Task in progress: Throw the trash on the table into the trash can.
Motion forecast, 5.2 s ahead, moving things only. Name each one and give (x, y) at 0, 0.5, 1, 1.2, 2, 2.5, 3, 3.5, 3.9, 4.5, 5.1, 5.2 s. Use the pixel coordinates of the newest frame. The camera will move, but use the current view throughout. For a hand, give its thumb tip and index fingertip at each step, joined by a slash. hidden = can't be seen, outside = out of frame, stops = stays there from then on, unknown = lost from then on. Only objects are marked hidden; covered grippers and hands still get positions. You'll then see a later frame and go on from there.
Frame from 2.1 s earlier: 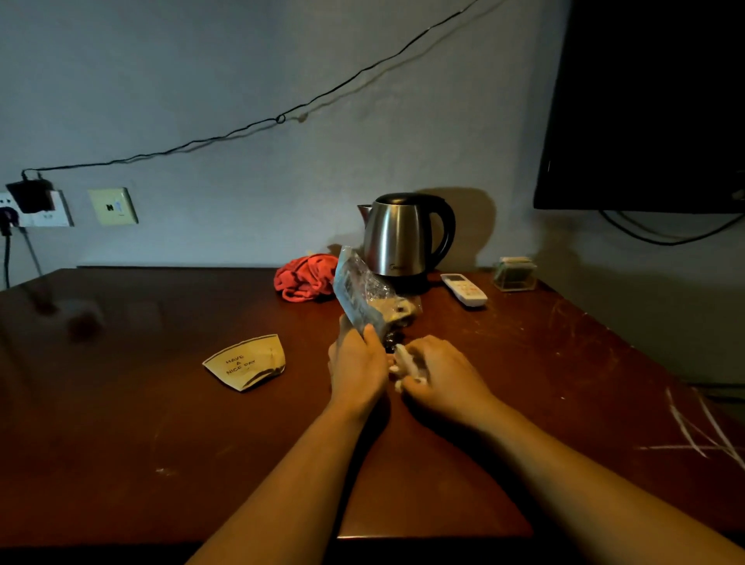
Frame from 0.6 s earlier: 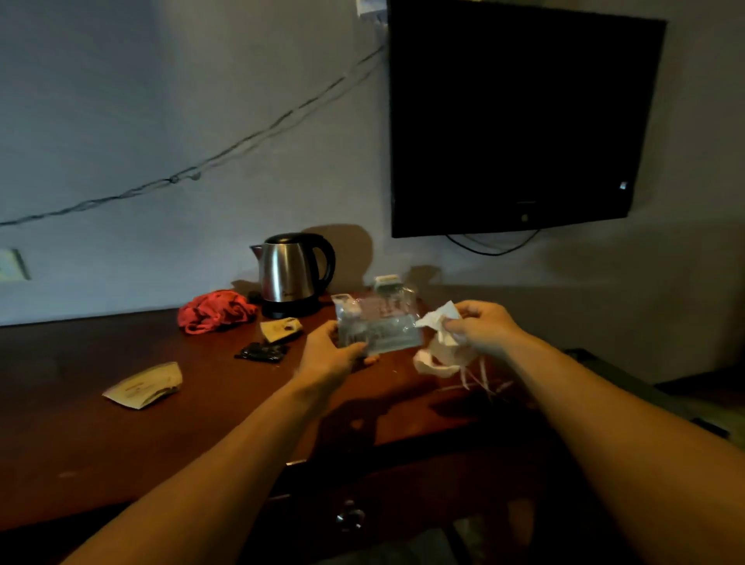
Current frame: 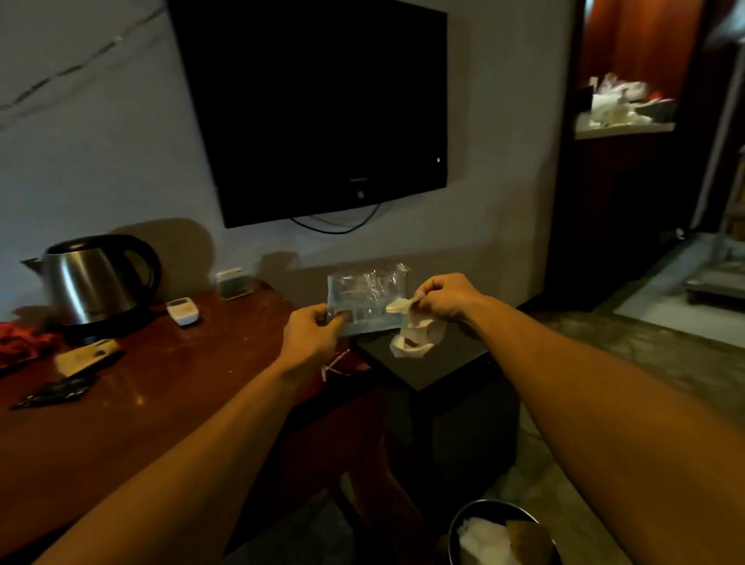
clear and blue plastic bag: (367, 299) (464, 348) (486, 406) (478, 417) (479, 434) (480, 468) (497, 532) (504, 542) (504, 542) hidden hidden hidden
crumpled white tissue: (416, 328) (475, 379) (505, 478) (504, 507) outside outside outside outside outside hidden hidden hidden
left hand: (347, 311)/(351, 313) (439, 374)/(430, 369) (457, 430)/(452, 437) (452, 443)/(451, 449) (459, 473)/(454, 464) (451, 469)/(448, 463) (441, 472)/(446, 468) (468, 441)/(460, 407) (452, 384)/(434, 342) (311, 355)/(290, 308) (150, 370)/(126, 331) (129, 374)/(107, 334)
right hand: (420, 308)/(416, 304) (498, 368)/(491, 364) (524, 459)/(516, 458) (515, 488)/(514, 484) (514, 445)/(511, 441) (510, 499)/(502, 486) (518, 544)/(515, 534) (512, 443)/(504, 410) (474, 382)/(466, 336) (354, 357)/(346, 300) (190, 377)/(184, 331) (169, 378)/(162, 336)

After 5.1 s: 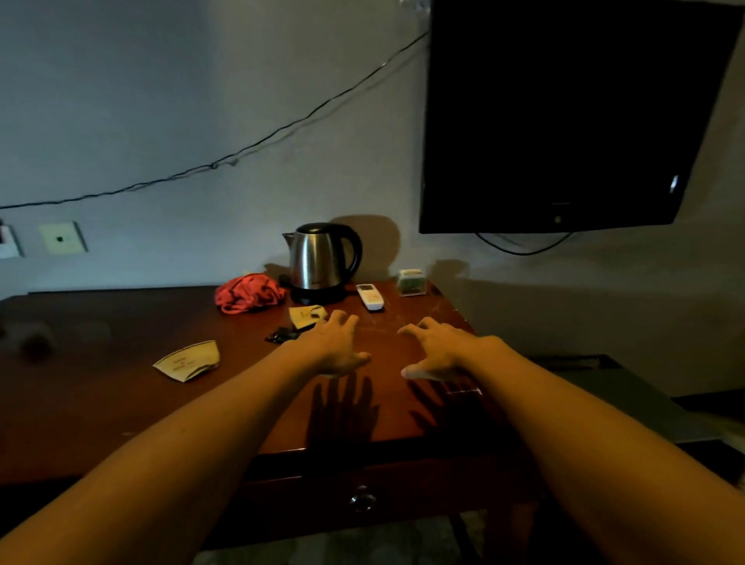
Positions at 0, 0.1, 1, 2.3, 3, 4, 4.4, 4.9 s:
black plastic wrapper: (283, 334) (283, 334) (303, 345) (274, 307) (288, 319) (361, 301) (453, 311) (587, 369)
flattened brown paper cup: (307, 315) (307, 315) (307, 315) (305, 318) (320, 322) (413, 321) (501, 345) (638, 422)
left hand: (369, 353)/(354, 314) (353, 350)/(340, 311) (288, 337)/(286, 330) (268, 304)/(264, 306) (287, 314)/(286, 314) (357, 295)/(357, 291) (443, 309)/(442, 301) (571, 364)/(568, 357)
right hand: (398, 370)/(393, 327) (381, 364)/(376, 325) (299, 337)/(313, 331) (312, 316)/(309, 309) (306, 349)/(305, 336) (424, 314)/(421, 306) (531, 348)/(525, 341) (691, 431)/(668, 391)

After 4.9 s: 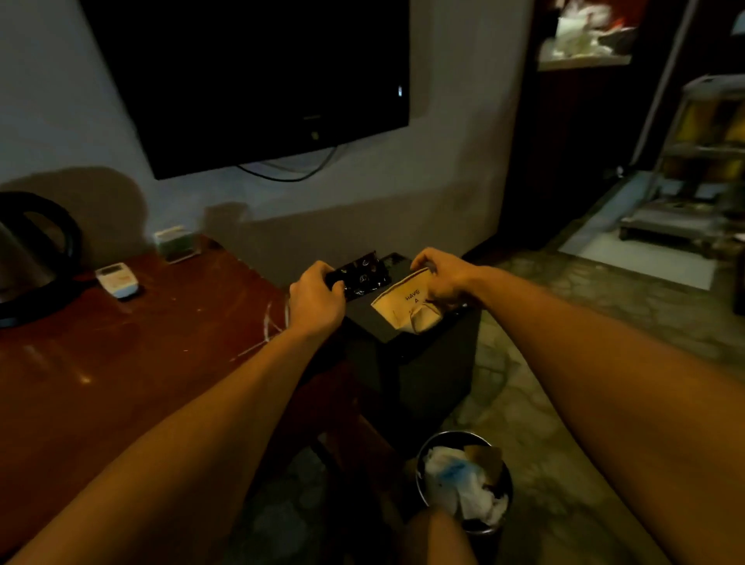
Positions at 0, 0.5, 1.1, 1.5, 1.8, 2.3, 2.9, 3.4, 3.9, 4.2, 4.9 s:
black plastic wrapper: (360, 276) (453, 319) (447, 391) (450, 417) (476, 457) hidden hidden hidden hidden hidden hidden
flattened brown paper cup: (409, 303) (468, 382) (464, 443) (449, 458) stops
left hand: (338, 279)/(335, 273) (430, 338)/(430, 333) (429, 402)/(432, 402) (433, 424)/(437, 425) (444, 442)/(451, 440) (432, 434)/(440, 433) (433, 390)/(428, 370) (395, 349)/(380, 311) (278, 338)/(250, 298) (185, 346)/(154, 308) outside
right hand: (431, 298)/(412, 272) (489, 366)/(484, 358) (479, 438)/(475, 426) (465, 419)/(459, 404) (493, 449)/(485, 447) (483, 472)/(472, 462) (462, 381)/(456, 357) (411, 337)/(404, 289) (308, 335)/(301, 282) (212, 353)/(207, 296) outside

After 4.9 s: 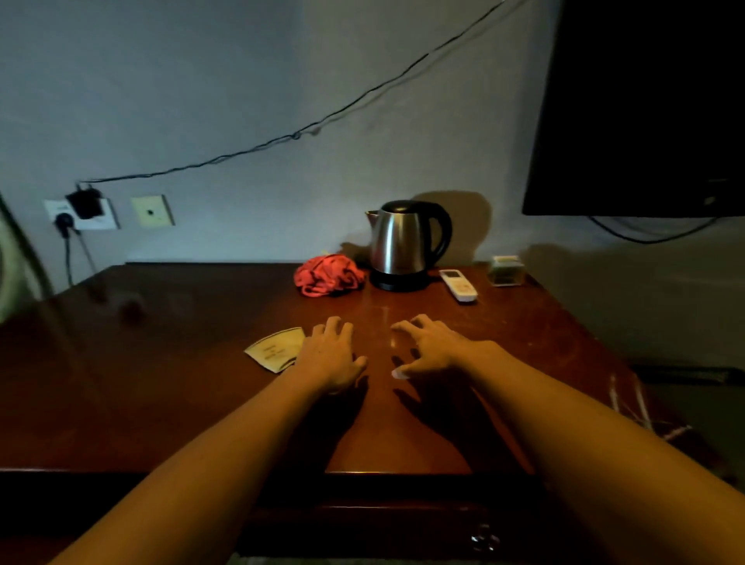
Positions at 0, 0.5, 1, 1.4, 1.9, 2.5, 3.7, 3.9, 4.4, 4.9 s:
flattened brown paper cup: (276, 350) (288, 345) (333, 336) (348, 333) (389, 340) (545, 355) outside outside outside outside
left hand: (363, 353)/(347, 325) (298, 338)/(267, 327) (339, 358)/(322, 306) (341, 338)/(329, 336) (390, 348)/(387, 333) (520, 354)/(520, 345) outside outside outside outside
right hand: (390, 374)/(388, 324) (325, 356)/(334, 335) (330, 346)/(338, 326) (347, 346)/(350, 328) (401, 352)/(401, 326) (581, 371)/(568, 346) outside outside outside outside

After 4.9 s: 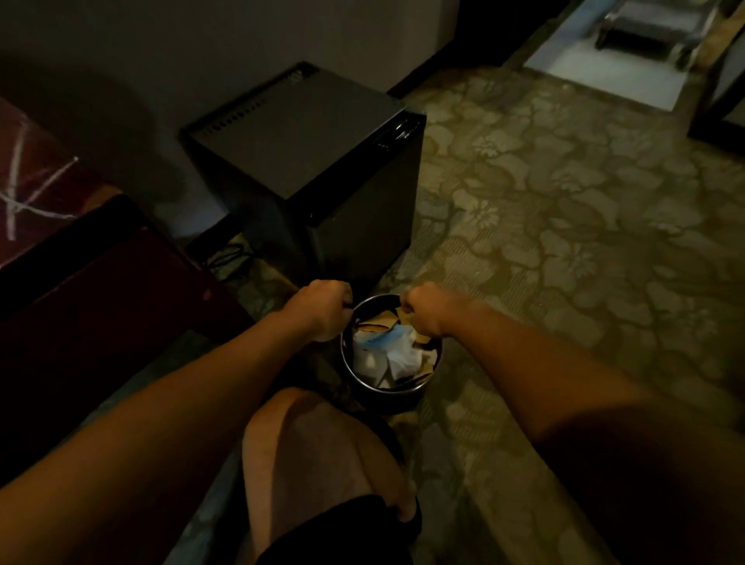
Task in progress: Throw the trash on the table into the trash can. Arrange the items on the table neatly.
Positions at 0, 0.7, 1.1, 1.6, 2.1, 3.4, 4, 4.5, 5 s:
left hand: (347, 310)/(347, 307) (320, 218)/(295, 167) (170, 157)/(111, 71) outside outside outside outside outside outside
right hand: (414, 317)/(407, 307) (352, 226)/(336, 144) (206, 156)/(171, 34) outside outside outside outside outside outside

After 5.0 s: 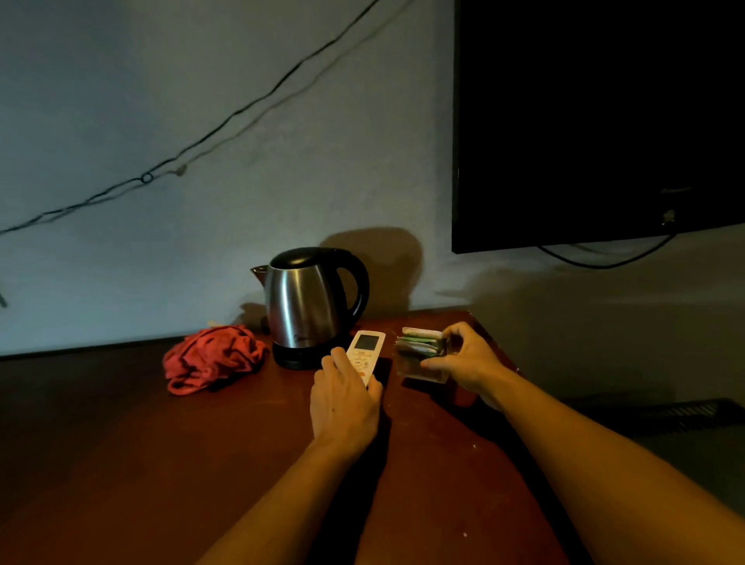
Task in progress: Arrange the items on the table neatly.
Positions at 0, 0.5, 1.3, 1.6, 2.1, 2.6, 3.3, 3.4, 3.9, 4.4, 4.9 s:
white remote control: (363, 356) (291, 386) outside outside outside outside outside outside outside outside hidden
clear holder with tea packets: (421, 354) (353, 377) (93, 476) outside outside outside outside stops
left hand: (374, 367)/(348, 354) (298, 401)/(263, 378) outside outside outside outside outside outside outside (115, 460)/(69, 431) (264, 396)/(227, 368)
right hand: (424, 366)/(438, 340) (358, 390)/(373, 351) (92, 494)/(137, 433) outside/(42, 475) outside outside outside outside outside (174, 466)/(171, 389) (312, 379)/(318, 332)

